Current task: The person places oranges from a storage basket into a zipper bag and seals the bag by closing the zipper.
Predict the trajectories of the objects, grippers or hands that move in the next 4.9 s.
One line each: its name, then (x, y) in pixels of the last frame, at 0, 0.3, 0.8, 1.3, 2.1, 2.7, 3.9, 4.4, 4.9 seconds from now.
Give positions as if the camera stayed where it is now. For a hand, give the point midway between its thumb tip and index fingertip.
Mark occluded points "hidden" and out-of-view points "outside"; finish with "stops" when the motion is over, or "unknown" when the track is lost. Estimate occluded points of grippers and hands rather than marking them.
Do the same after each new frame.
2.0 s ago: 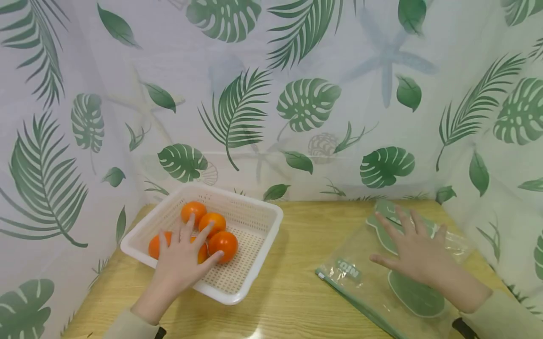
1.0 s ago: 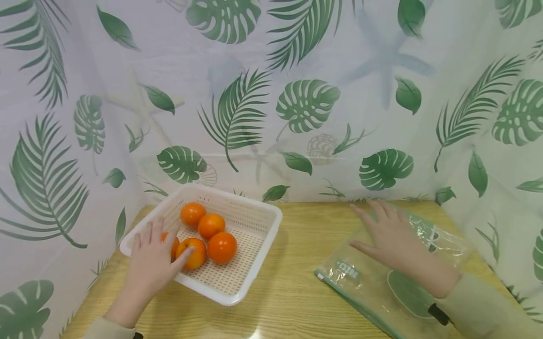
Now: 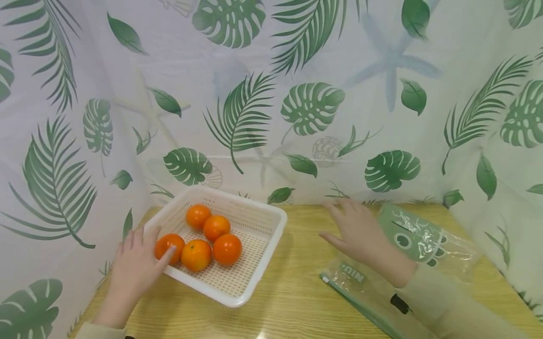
white plastic basket of oranges: (212, 244) (212, 244) (212, 244) (212, 244) (210, 244) (212, 246) (221, 246) (223, 246) (226, 246)
left hand: (184, 232) (177, 233) (163, 237) (160, 238) (158, 238) (159, 235) (173, 223) (178, 219) (185, 214)
right hand: (326, 213) (318, 213) (308, 213) (297, 213) (287, 220) (289, 224) (292, 238) (293, 245) (294, 252)

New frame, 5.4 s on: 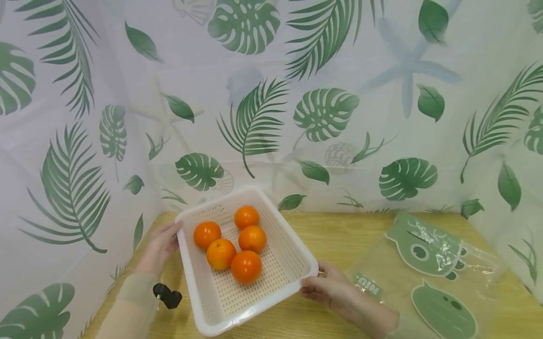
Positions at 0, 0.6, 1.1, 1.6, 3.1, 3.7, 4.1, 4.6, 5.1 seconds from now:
white plastic basket of oranges: (239, 255) (240, 256) (240, 256) (240, 256) (237, 254) (232, 253) (229, 252) stops
left hand: (201, 218) (199, 226) (203, 242) (204, 246) (206, 234) (206, 229) (204, 227) (202, 226) (200, 231)
right hand: (307, 266) (310, 261) (309, 249) (307, 246) (297, 265) (290, 271) (286, 273) stops

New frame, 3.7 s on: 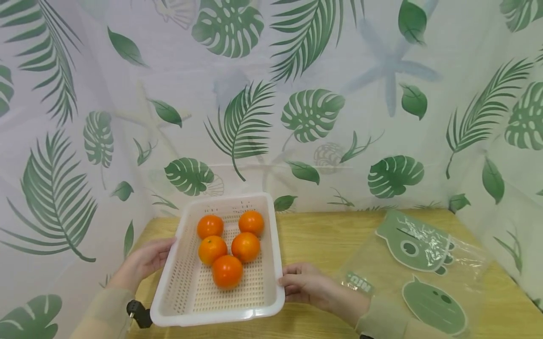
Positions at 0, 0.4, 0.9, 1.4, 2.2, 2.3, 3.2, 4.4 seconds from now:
left hand: (197, 234) (195, 231) (193, 230) (191, 236) (188, 241) unknown
right hand: (282, 273) (278, 275) (276, 276) (277, 275) (289, 278) (293, 278) (325, 275) (358, 276)

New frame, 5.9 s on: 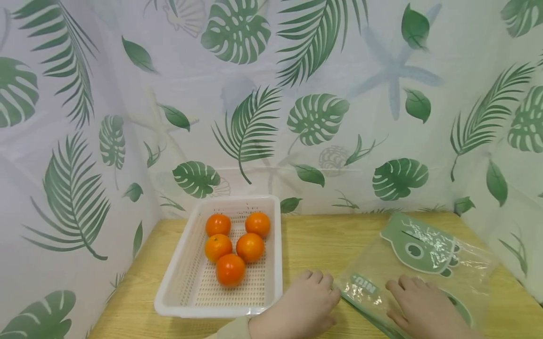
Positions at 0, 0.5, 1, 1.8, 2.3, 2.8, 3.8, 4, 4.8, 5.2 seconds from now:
clear zipper bag with green cartoon print: (415, 275) (415, 275) (416, 276) (416, 277) (415, 274) (413, 274) (403, 272) (400, 272) (387, 269) (384, 268)
left hand: (338, 299) (343, 306) (351, 298) (350, 295) (350, 296) (353, 289) (337, 262) (333, 255) (325, 234) (325, 238)
right hand: (386, 292) (390, 297) (391, 302) (382, 308) (382, 300) (384, 290) (382, 279) (379, 278) (365, 264) (366, 261)

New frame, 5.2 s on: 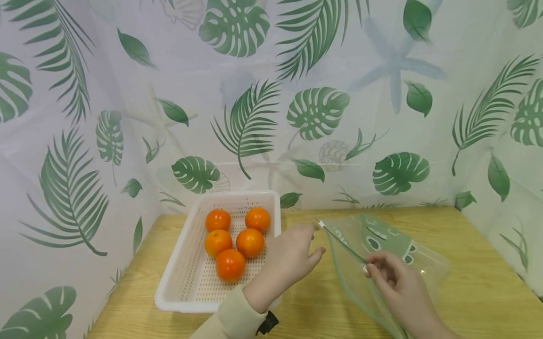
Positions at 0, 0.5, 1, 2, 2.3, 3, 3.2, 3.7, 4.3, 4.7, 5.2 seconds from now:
clear zipper bag with green cartoon print: (384, 264) (381, 264) (378, 263) (369, 262) (369, 257) (369, 249) (370, 245) (376, 242) stops
left hand: (325, 233) (333, 244) (341, 249) (332, 231) (331, 222) (328, 217) (325, 215) (324, 215) stops
right hand: (366, 256) (363, 251) (355, 244) (361, 225) (363, 222) (362, 215) (366, 211) (366, 200) (374, 197) (376, 199) (370, 204)

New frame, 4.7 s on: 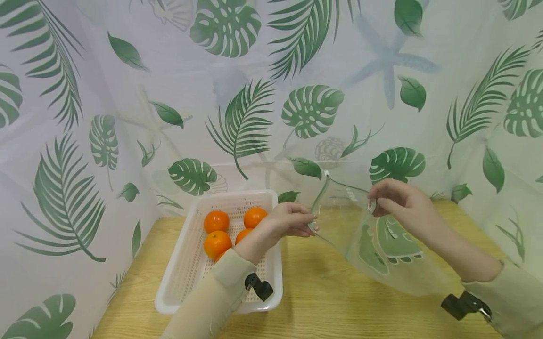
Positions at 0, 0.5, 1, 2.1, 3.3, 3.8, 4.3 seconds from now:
left hand: (321, 214) (320, 216) (320, 218) (314, 218) (311, 216) stops
right hand: (372, 196) (367, 200) (362, 206) (361, 204) (362, 198) (359, 202) (356, 204)

